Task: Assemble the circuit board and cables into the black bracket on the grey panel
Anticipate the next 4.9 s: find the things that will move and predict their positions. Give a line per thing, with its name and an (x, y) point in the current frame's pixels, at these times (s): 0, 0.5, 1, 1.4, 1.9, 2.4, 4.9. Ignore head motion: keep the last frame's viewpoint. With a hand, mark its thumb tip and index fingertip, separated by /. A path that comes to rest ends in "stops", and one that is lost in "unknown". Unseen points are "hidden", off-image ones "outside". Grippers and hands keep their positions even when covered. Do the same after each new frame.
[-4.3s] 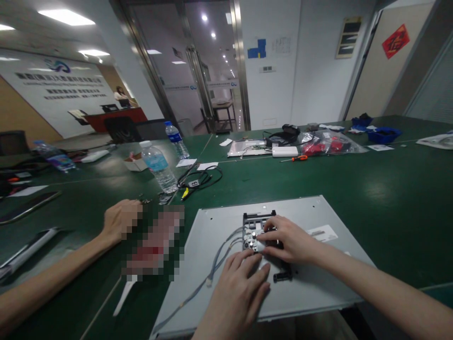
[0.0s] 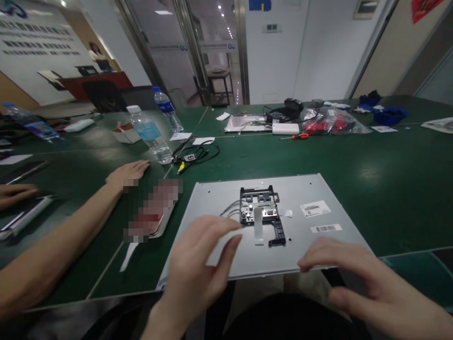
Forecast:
flat white ribbon cable: (258, 225) (256, 213) stops
left hand: (235, 239)/(241, 227) (268, 238)/(270, 235) (267, 240)/(268, 238) (267, 236)/(269, 238) (266, 238)/(269, 236) (266, 238)/(268, 234) (256, 232)/(263, 231)
right hand: (330, 299)/(305, 272) (259, 207)/(254, 199) (260, 208)/(260, 210) stops

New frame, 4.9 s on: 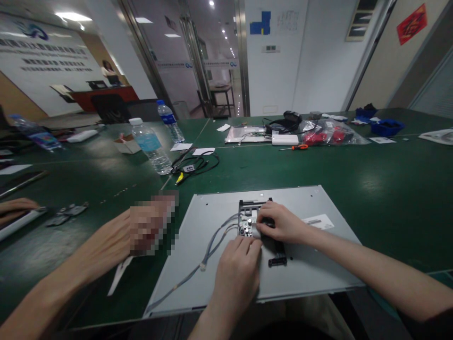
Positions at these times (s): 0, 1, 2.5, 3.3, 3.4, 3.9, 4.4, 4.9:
left hand: (255, 251)/(262, 250) (259, 249)/(259, 230) (261, 251)/(264, 250) (259, 253)/(263, 248) (259, 253)/(263, 250) (265, 247)/(268, 244) (260, 248)/(266, 244) (265, 253)/(272, 251)
right hand: (259, 227)/(260, 229) (260, 224)/(258, 224) (261, 239)/(258, 234) (259, 240)/(256, 234) (259, 240)/(256, 234) (263, 234)/(260, 231) stops

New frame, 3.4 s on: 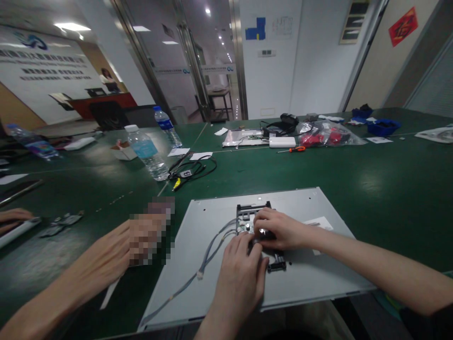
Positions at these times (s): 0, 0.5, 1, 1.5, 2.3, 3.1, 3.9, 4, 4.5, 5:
left hand: (261, 257)/(265, 254) (267, 252)/(269, 248) (261, 253)/(268, 248) (266, 257)/(273, 255) (272, 260)/(274, 260) (272, 260)/(273, 256) stops

